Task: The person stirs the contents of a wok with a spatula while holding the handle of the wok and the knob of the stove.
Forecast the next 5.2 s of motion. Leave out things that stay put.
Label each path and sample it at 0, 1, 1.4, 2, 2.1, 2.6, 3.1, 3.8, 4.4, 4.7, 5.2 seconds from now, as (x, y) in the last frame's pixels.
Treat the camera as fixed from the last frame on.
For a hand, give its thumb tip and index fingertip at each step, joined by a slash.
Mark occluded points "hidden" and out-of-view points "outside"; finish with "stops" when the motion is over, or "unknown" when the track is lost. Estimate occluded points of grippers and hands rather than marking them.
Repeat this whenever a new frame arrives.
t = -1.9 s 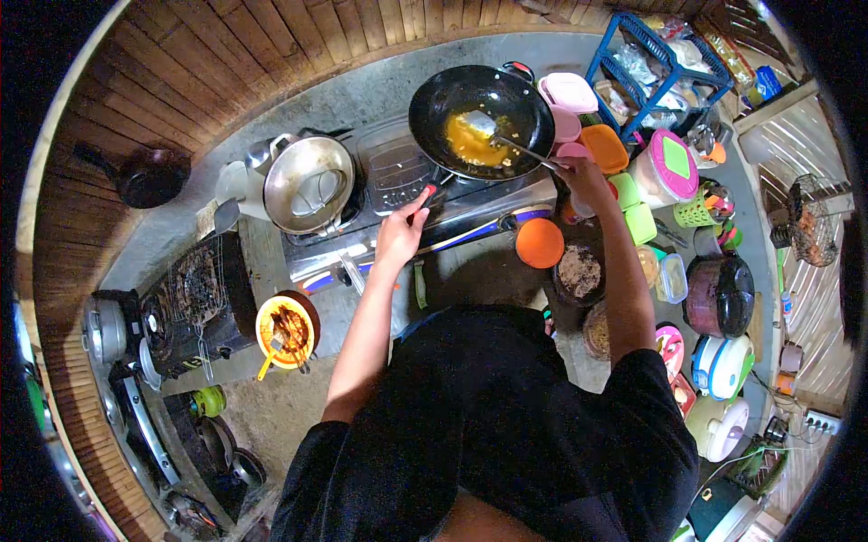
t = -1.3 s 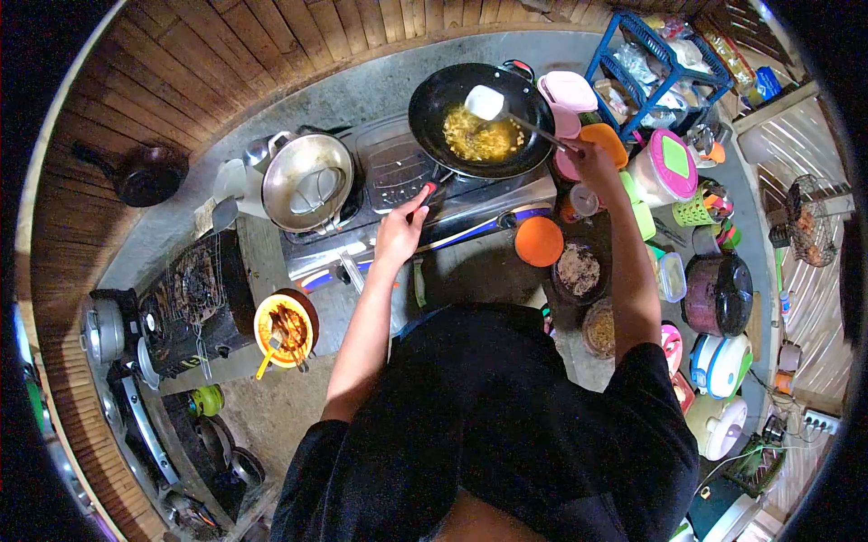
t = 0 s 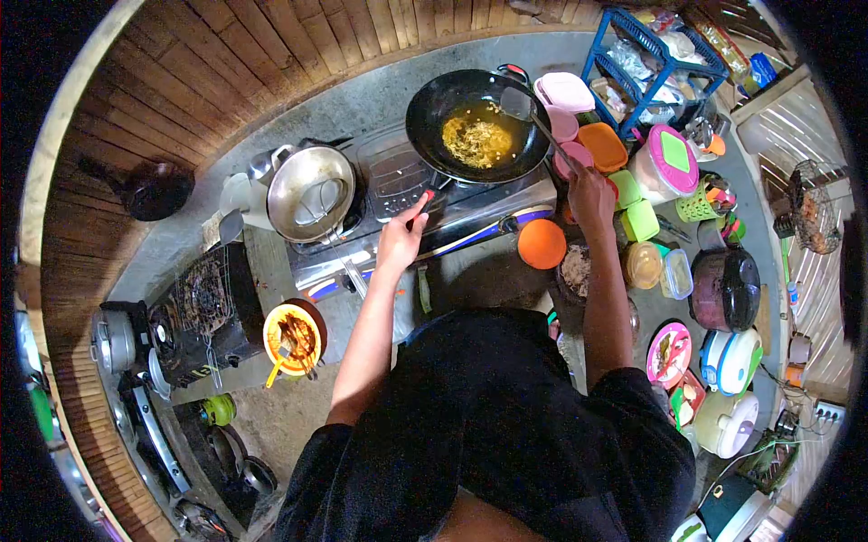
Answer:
metal spatula: (538, 125) (514, 130) (545, 135) (498, 134) (509, 122) (517, 136) (491, 156) (535, 128) (501, 161) (499, 122) (514, 128)
right hand: (573, 168)/(570, 157) (567, 161)/(561, 150) (590, 151)/(590, 148) (557, 155)/(551, 149) (561, 149)/(559, 143) (557, 152)/(553, 145) (545, 171)/(540, 166) (577, 156)/(573, 145) (552, 169)/(545, 163) (553, 144)/(547, 138) (552, 142)/(554, 142)

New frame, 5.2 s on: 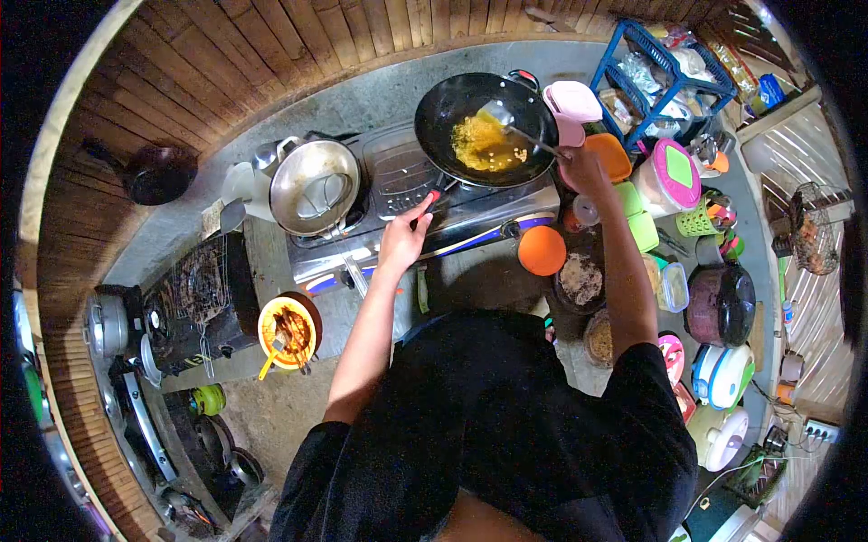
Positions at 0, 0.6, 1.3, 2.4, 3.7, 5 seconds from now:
metal spatula: (522, 134) (513, 137) (519, 169) (519, 130) (513, 165) (499, 159)
right hand: (559, 151)/(561, 151) (566, 165)/(561, 155) (571, 182)/(568, 174) (556, 151)/(554, 143) (569, 185)/(568, 182) (560, 171)/(555, 166)

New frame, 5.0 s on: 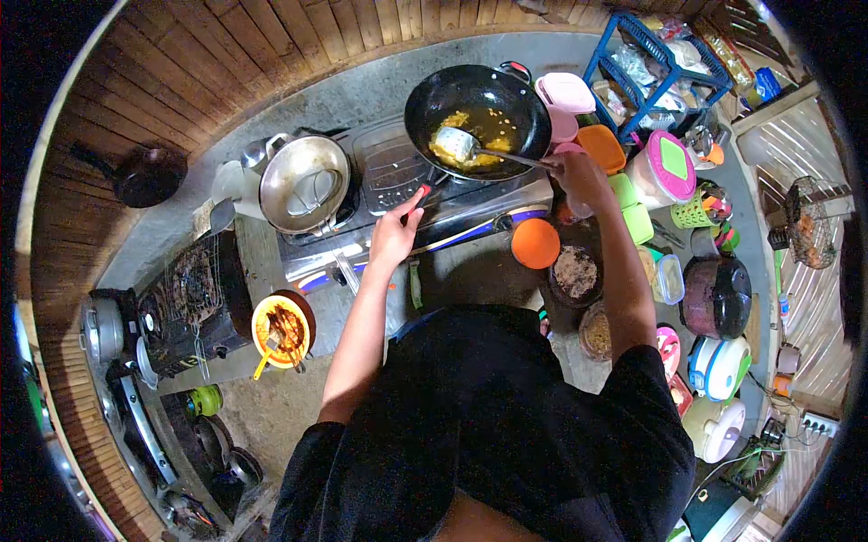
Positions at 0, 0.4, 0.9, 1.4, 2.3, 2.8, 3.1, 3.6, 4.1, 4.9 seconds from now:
metal spatula: (491, 152) (532, 114) (536, 136) (508, 120) (496, 117) (543, 144) (520, 136) (483, 109) (540, 142) (523, 122)
right hand: (553, 164)/(548, 159) (583, 125)/(585, 125) (586, 111)/(584, 110) (564, 107)/(559, 109) (544, 109)/(545, 106) (586, 110)/(588, 109) (564, 127)/(568, 125) (540, 108)/(535, 107) (589, 110)/(587, 108) (573, 110)/(573, 110)

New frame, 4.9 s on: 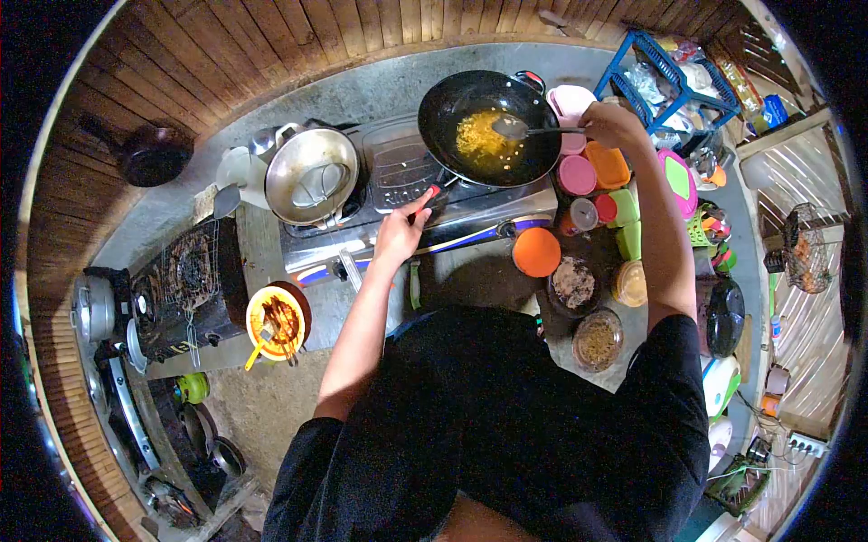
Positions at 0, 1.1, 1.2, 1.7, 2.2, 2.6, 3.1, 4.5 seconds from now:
metal spatula: (536, 131) (541, 125) (549, 137) (505, 119) (546, 157) (513, 142) (515, 108) (559, 142)
right hand: (585, 124)/(585, 124) (591, 117)/(587, 118) (596, 121)/(593, 121) (547, 122)/(551, 125) (600, 135)/(595, 131) (555, 138)/(557, 137) (562, 122)/(564, 123) (610, 126)/(612, 127)

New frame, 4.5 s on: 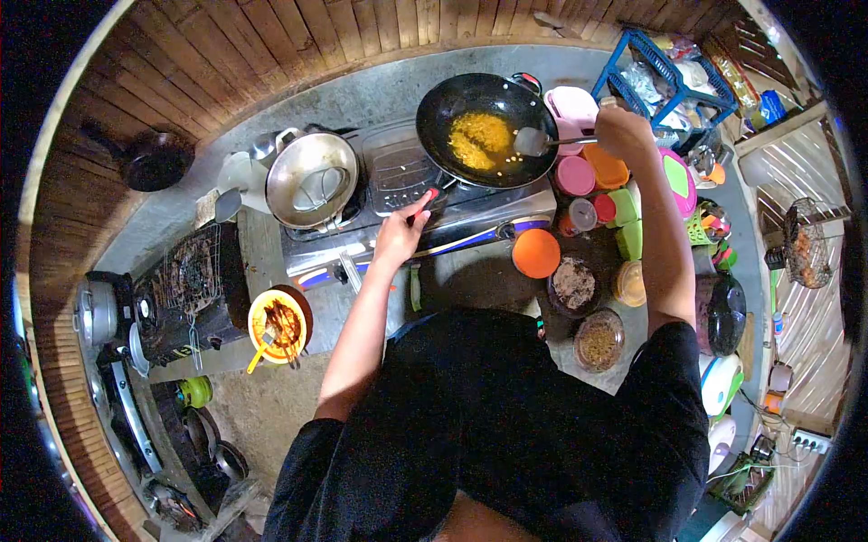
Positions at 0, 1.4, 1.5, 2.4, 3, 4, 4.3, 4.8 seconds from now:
metal spatula: (556, 142) (515, 116) (534, 120) (500, 144) (526, 126) (532, 133) (528, 125) (556, 145)
right hand: (606, 125)/(608, 126) (570, 120)/(571, 122) (589, 118)/(589, 119) (539, 143)/(545, 143) (576, 140)/(583, 146) (553, 133)/(558, 134) (550, 125)/(549, 126) (605, 128)/(609, 125)

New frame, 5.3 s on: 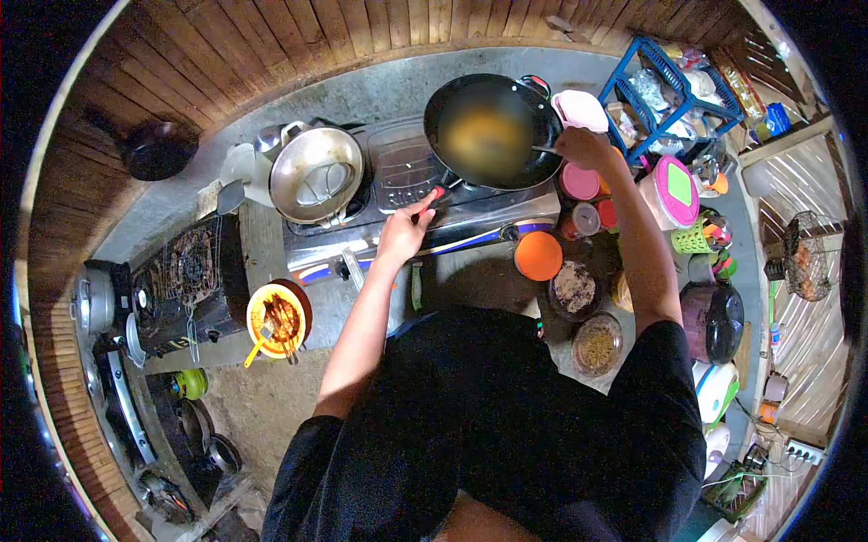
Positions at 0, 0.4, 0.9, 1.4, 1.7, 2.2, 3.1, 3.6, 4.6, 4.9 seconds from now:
metal spatula: (533, 148) (551, 135) (536, 153) (554, 144) (541, 160) (531, 158) (500, 155) (544, 136) (536, 125) (501, 141)
right hand: (563, 145)/(560, 143) (597, 131)/(601, 131) (565, 167)/(567, 166) (576, 185)/(576, 179) (566, 191)/(568, 184) (553, 186)/(551, 183) (553, 187)/(547, 176) (574, 167)/(573, 162) (568, 158)/(567, 150) (542, 166)/(540, 156)

